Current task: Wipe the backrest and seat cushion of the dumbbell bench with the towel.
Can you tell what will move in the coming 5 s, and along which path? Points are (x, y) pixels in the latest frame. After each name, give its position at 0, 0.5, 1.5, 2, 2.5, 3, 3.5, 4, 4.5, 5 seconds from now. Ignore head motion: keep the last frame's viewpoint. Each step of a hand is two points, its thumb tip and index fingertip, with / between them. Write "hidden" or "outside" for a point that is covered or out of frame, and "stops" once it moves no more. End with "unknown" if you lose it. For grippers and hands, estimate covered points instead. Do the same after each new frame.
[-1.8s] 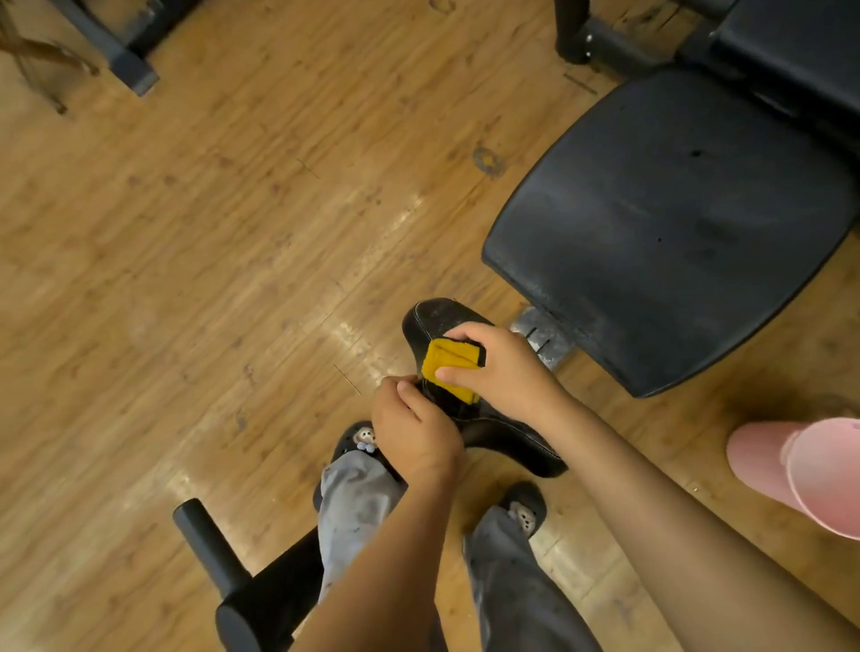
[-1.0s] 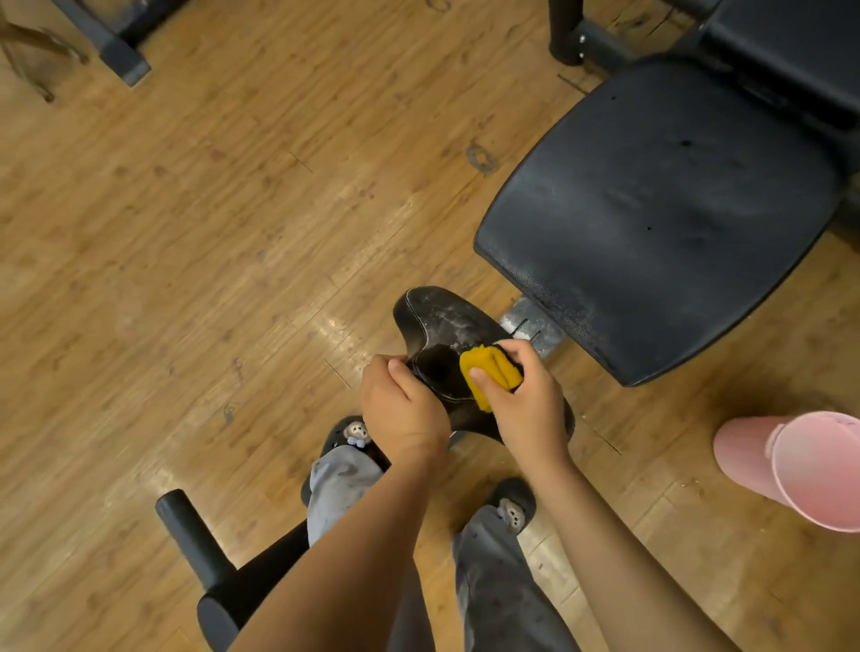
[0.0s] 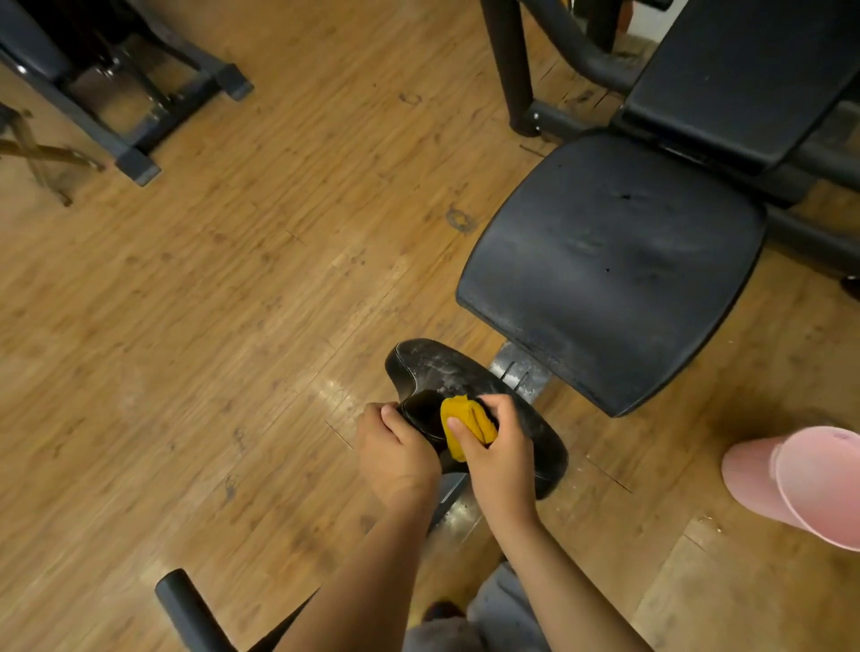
folded yellow towel: (468, 423) (485, 427) (470, 421) (516, 437) (549, 463) (561, 466) (576, 450) (581, 443) (572, 445) (550, 413)
left hand: (381, 408)/(401, 415) (391, 403)/(402, 411) (406, 403)/(410, 406) (411, 403)/(410, 405) stops
right hand: (449, 417)/(471, 403) (469, 422)/(491, 407) (458, 415)/(477, 407) (506, 433)/(519, 422) (540, 458)/(551, 446) (551, 464)/(554, 443) (569, 447)/(570, 430) (575, 438)/(580, 426) (561, 441)/(565, 423) (543, 410)/(541, 392)

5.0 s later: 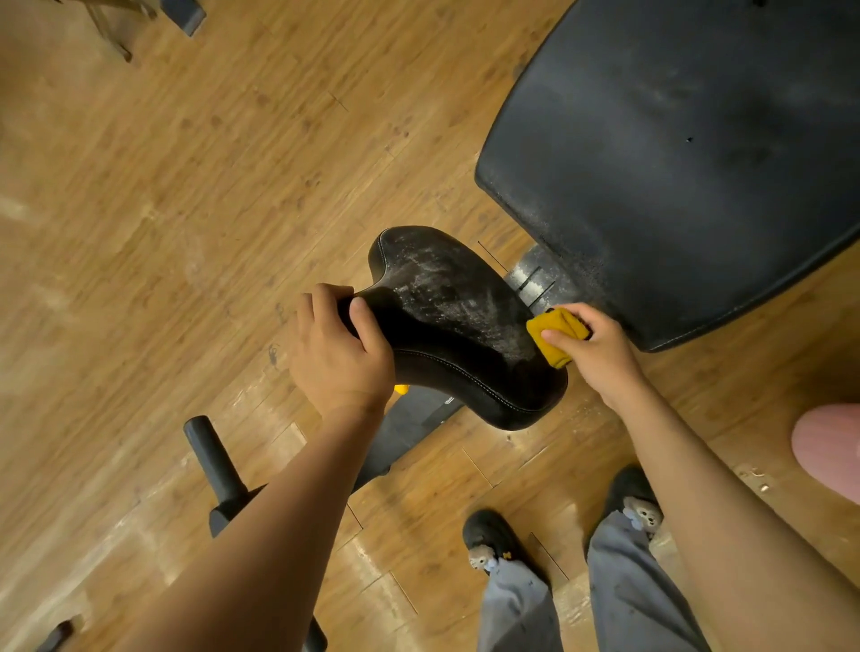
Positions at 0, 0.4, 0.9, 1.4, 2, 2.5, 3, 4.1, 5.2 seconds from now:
folded yellow towel: (556, 335) (548, 309) (528, 292) (520, 271) (491, 274) (467, 245) (458, 230) (388, 234) (422, 223)
right hand: (547, 330)/(552, 308) (535, 308)/(544, 291) (516, 290)/(522, 273) (508, 272)/(512, 256) (482, 271)/(485, 251) (459, 245)/(459, 227) (448, 230)/(450, 212) (380, 242)/(365, 227) (412, 230)/(409, 216)

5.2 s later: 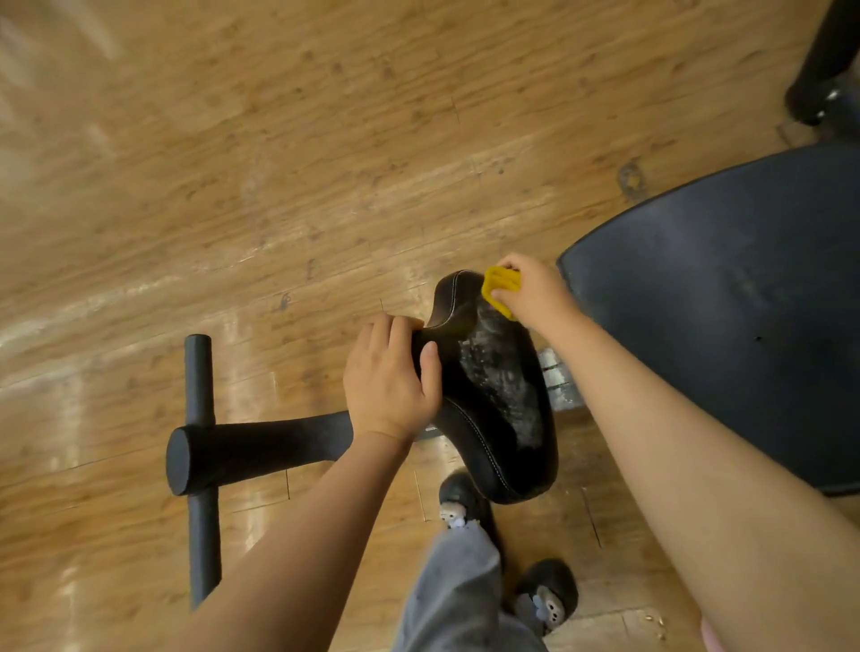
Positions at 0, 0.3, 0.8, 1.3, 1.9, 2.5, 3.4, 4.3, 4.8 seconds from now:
folded yellow towel: (501, 288) (536, 323) (476, 300) (506, 284) (530, 315) (476, 265) (535, 345) (520, 370) (539, 414)
left hand: (431, 340)/(419, 338) (430, 340)/(423, 331) (416, 328)/(422, 336) (419, 331)/(415, 338) (422, 333)/(412, 339) stops
right hand: (491, 290)/(493, 275) (524, 317)/(536, 300) (463, 296)/(465, 275) (497, 280)/(507, 273) (522, 308)/(529, 301) (471, 267)/(470, 248) (529, 338)/(537, 327) (514, 367)/(517, 346) (533, 409)/(539, 388)

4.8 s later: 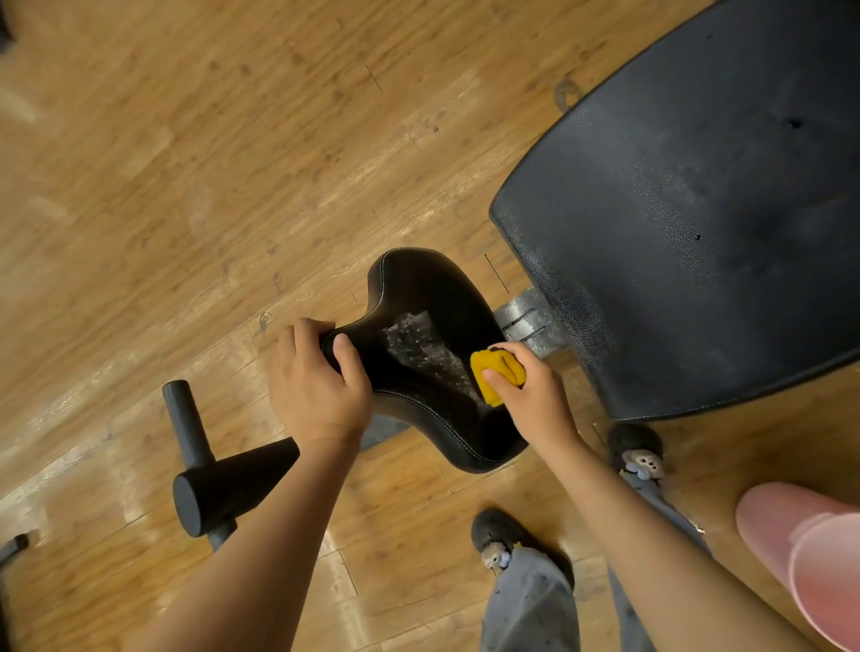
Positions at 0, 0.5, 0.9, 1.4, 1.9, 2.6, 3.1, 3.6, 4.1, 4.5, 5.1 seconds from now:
folded yellow towel: (497, 374) (524, 388) (489, 395) (482, 361) (464, 345) (414, 321) (457, 302) (429, 302) (443, 335) (539, 354) (474, 352)
right hand: (489, 371)/(492, 348) (514, 385)/(521, 366) (480, 390)/(484, 364) (471, 357)/(477, 335) (452, 340)/(459, 322) (400, 316)/(406, 292) (450, 297)/(452, 276) (421, 306)/(423, 282) (429, 334)/(431, 312) (527, 349)/(534, 342) (464, 347)/(468, 324)

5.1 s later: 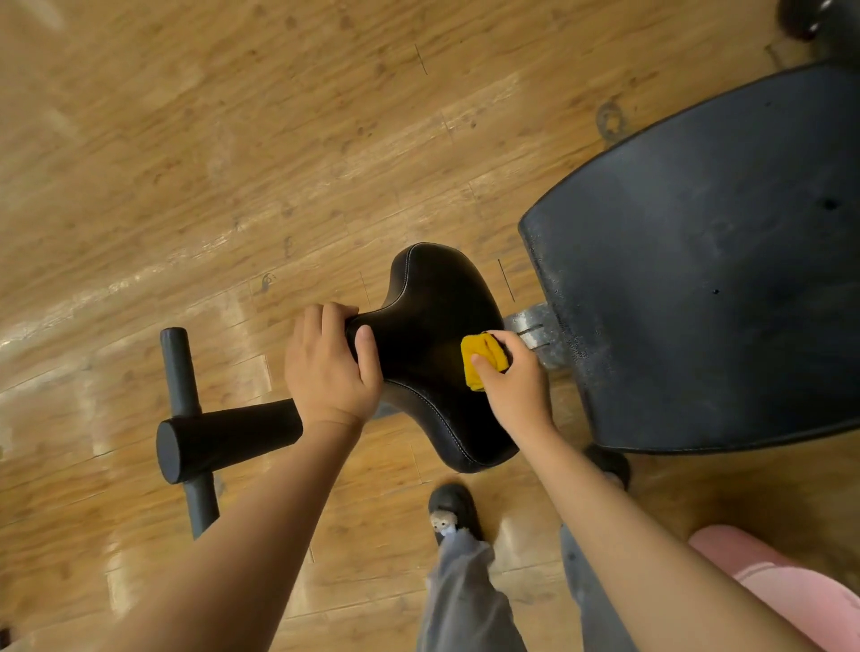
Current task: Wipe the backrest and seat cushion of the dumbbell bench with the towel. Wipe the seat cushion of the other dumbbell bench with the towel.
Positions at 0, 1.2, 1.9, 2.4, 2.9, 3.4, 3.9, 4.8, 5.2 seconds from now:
folded yellow towel: (484, 359) outside outside outside outside outside outside outside outside
left hand: (362, 322)/(355, 319) (342, 619)/(351, 629) outside outside outside outside outside outside outside
right hand: (476, 353)/(483, 331) outside outside outside outside outside outside outside outside

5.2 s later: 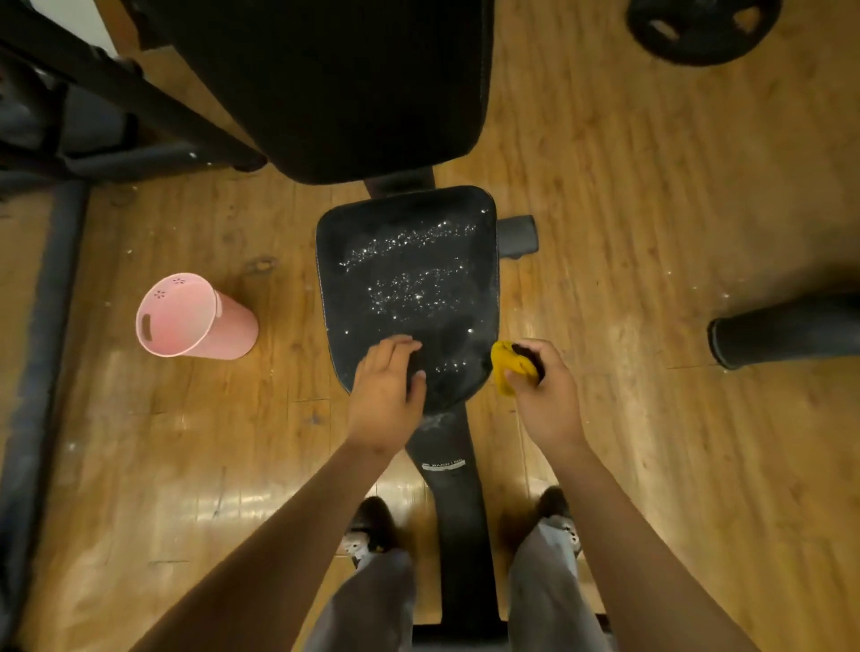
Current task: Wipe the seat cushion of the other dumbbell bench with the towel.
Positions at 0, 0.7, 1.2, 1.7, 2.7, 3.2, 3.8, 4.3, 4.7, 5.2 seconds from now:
folded yellow towel: (513, 366) (516, 313) (518, 320) (504, 388) (503, 387) (504, 385) (516, 345) (518, 312) (513, 248) (505, 201)
left hand: (417, 374)/(416, 348) (432, 364)/(428, 342) (437, 369)/(431, 347) (434, 361)/(428, 346) (431, 360)/(423, 344) (427, 360)/(423, 348) (464, 355)/(464, 345) stops
right hand: (508, 370)/(510, 345) (512, 310)/(512, 295) (509, 319)/(510, 305) (496, 382)/(503, 374) (494, 383)/(500, 371) (496, 380)/(504, 370) (506, 340)/(510, 329) (509, 310)/(510, 295) (507, 248)/(508, 234) (501, 198)/(499, 186)

